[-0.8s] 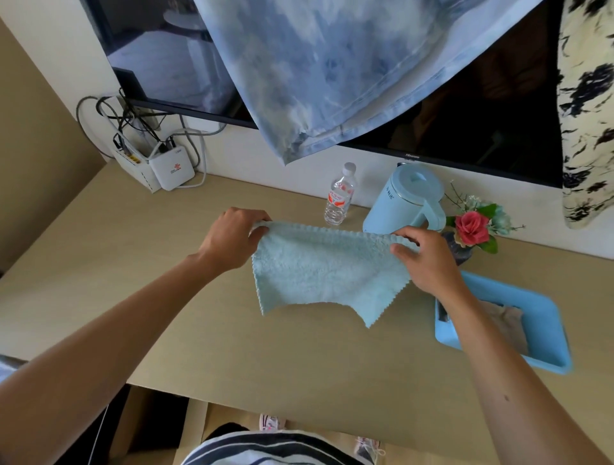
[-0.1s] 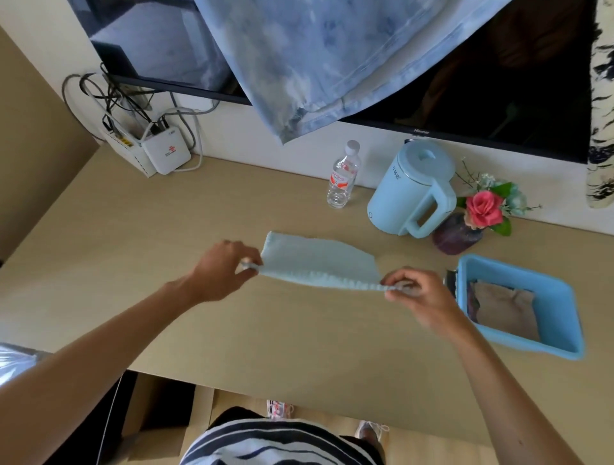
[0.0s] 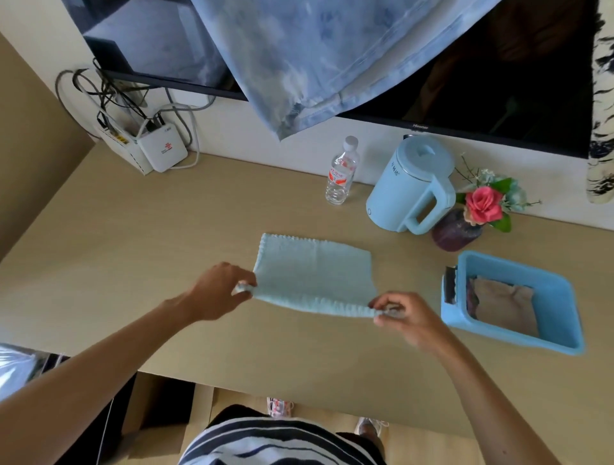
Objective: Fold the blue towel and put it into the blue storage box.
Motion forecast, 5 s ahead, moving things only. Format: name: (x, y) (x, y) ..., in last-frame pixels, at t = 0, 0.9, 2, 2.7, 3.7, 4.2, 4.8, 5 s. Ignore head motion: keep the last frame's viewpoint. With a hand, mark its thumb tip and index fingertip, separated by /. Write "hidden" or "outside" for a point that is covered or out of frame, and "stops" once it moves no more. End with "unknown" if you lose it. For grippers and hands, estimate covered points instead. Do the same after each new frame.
light blue towel: (315, 276) (305, 302) (318, 307) (316, 305) (322, 312) stops
left hand: (248, 293)/(252, 289) (256, 274)/(255, 278) (298, 309)/(318, 284) (285, 390)/(299, 343) (307, 309)/(299, 292) (297, 308)/(294, 281) (318, 326)/(319, 290) (316, 320)/(318, 282)
right hand: (372, 323)/(371, 317) (359, 291)/(362, 297) (324, 370)/(324, 339) (330, 352)/(327, 344) (345, 304)/(354, 318) (344, 301)/(353, 308) (326, 336)/(339, 303) (328, 338)/(341, 301)

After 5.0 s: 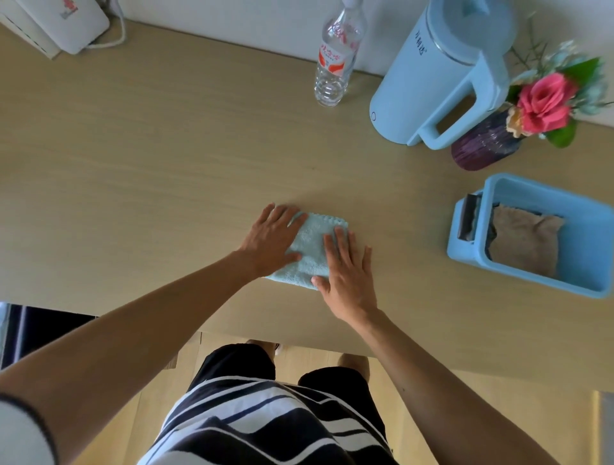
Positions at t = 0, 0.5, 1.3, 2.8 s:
light blue towel: (311, 249) (325, 238) (518, 222) (531, 241)
left hand: (301, 256)/(303, 211) (314, 243)/(308, 234) (492, 211)/(495, 164) (520, 272)/(520, 227)
right hand: (314, 276)/(331, 234) (337, 280)/(368, 242) (539, 242)/(558, 196) (555, 256)/(550, 226)

